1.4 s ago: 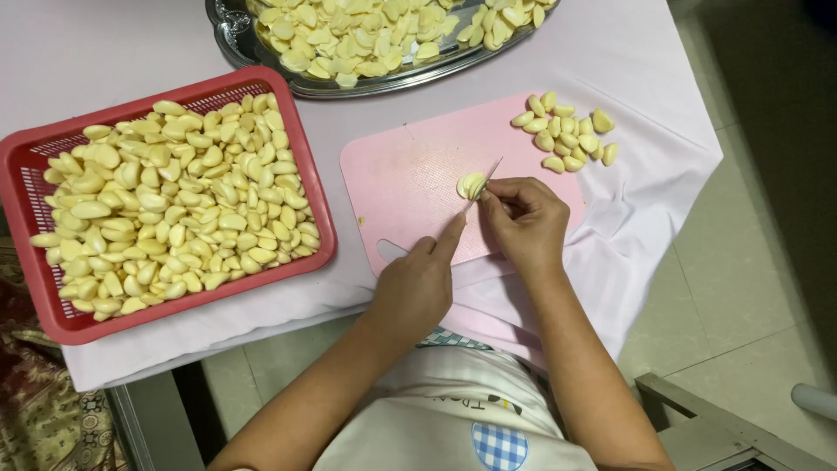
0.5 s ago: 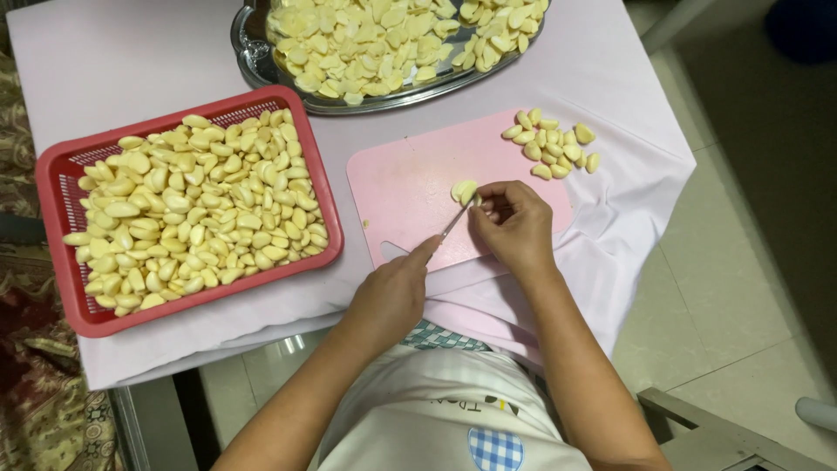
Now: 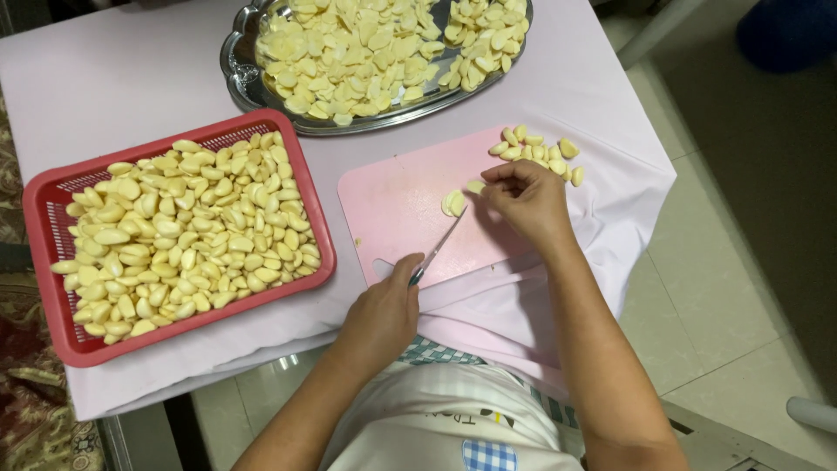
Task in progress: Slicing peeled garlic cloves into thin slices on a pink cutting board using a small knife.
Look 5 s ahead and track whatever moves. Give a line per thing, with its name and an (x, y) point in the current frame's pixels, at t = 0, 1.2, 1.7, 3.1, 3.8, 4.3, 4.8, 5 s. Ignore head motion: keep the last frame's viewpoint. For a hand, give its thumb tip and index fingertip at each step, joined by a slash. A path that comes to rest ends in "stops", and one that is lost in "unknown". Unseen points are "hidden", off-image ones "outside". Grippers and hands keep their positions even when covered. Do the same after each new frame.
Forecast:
small knife with dark green handle: (438, 246) (424, 220) (449, 177) (436, 208) (449, 235) (449, 239) (458, 233) (449, 230)
peeled garlic clove: (509, 136) hidden (487, 126) (522, 136) (492, 187) (473, 219) stops
left hand: (411, 292)/(417, 261) (412, 266)/(411, 235) (443, 215)/(432, 195) (424, 263)/(428, 247) (427, 273)/(432, 248) (425, 280)/(433, 252) (425, 292)/(438, 255) (419, 290)/(431, 251)
right hand: (489, 192)/(486, 176) (480, 140)/(468, 137) (489, 128)/(480, 110) (525, 147)/(519, 116) (477, 228)/(468, 224) (477, 229)/(483, 212) stops

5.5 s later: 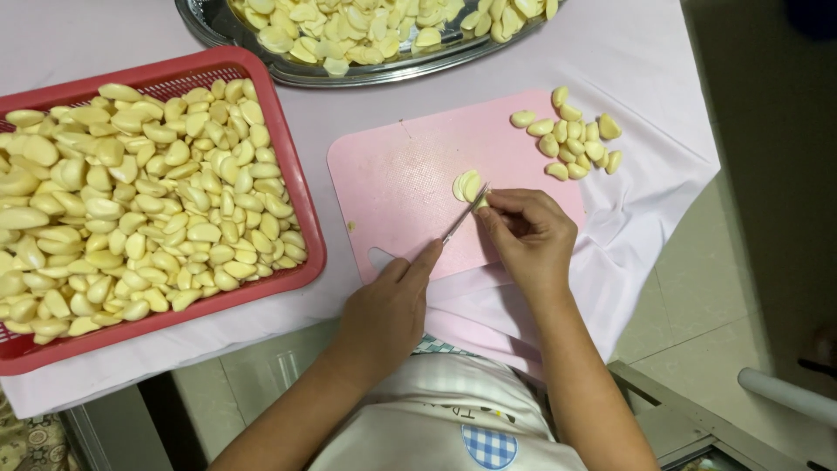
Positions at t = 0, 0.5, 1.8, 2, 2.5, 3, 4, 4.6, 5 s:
small knife with dark green handle: (459, 221) (460, 219) (464, 221) (466, 218) (465, 218) (462, 217) (463, 216) (463, 217) (468, 207)

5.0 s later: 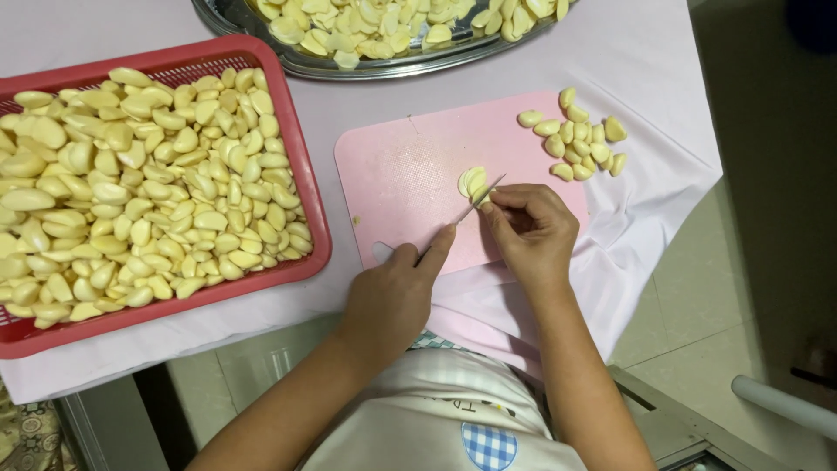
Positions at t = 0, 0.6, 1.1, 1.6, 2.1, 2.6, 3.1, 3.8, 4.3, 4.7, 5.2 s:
small knife with dark green handle: (473, 207) (469, 212) (461, 223) (464, 219) (465, 216) (463, 223) (460, 222) (467, 217) (468, 217) (473, 212) (475, 210)
left hand: (421, 278)/(445, 234) (420, 280)/(443, 235) (415, 295)/(435, 249) (419, 282)/(439, 241) (422, 275)/(441, 236) (414, 294)/(436, 247) (410, 295)/(433, 247) (416, 288)/(438, 244) (422, 280)/(444, 237) (426, 277)/(449, 237) (431, 274)/(450, 234)

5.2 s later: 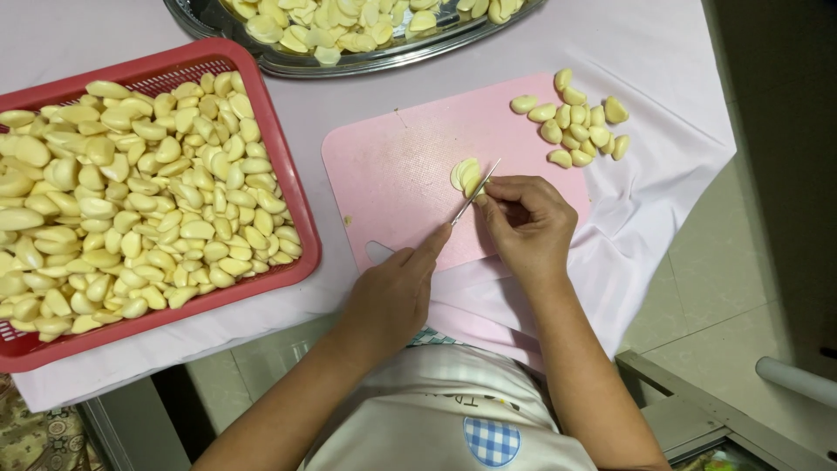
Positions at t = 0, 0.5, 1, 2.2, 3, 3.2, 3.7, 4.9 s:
small knife with dark green handle: (468, 203) (473, 195) (465, 206) (466, 208) (470, 201) (467, 205) (456, 215) (465, 212)
left hand: (425, 270)/(444, 229) (433, 266)/(450, 223) (418, 281)/(439, 234) (421, 277)/(441, 233) (428, 269)/(445, 229) (422, 273)/(439, 232) (410, 277)/(427, 237) (423, 271)/(440, 233)

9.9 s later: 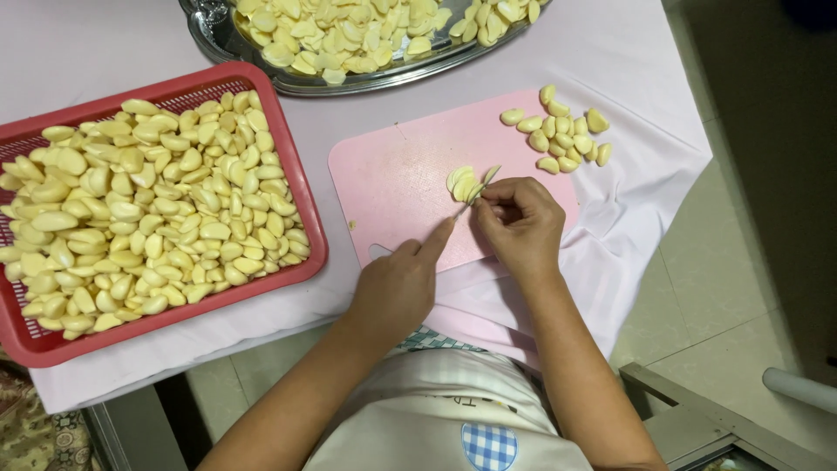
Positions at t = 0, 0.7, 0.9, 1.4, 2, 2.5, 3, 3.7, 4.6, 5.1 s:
small knife with dark green handle: (468, 204) (442, 232) (442, 227) (449, 233) (447, 230) (443, 231) (468, 206) (470, 208) (472, 211) (478, 200)
peeled garlic clove: (477, 196) (475, 200) (478, 197) (492, 178) hidden hidden hidden hidden hidden hidden
peeled garlic clove: (547, 94) (547, 94) (547, 94) (547, 94) (547, 94) (566, 80) (488, 195) stops
left hand: (425, 265)/(445, 222) (402, 266)/(426, 244) (400, 270)/(425, 246) (408, 275)/(437, 246) (407, 272)/(431, 241) (407, 270)/(429, 240) (438, 256)/(451, 220) (438, 270)/(450, 230) (438, 278)/(452, 235) (444, 267)/(458, 225)
right hand: (479, 200)/(486, 194) (477, 210)/(478, 199) (488, 206)/(487, 196) (492, 175)/(493, 166) (568, 5)/(570, 7) (573, 85)/(564, 73) (485, 206)/(492, 185) (489, 204)/(496, 191) stops

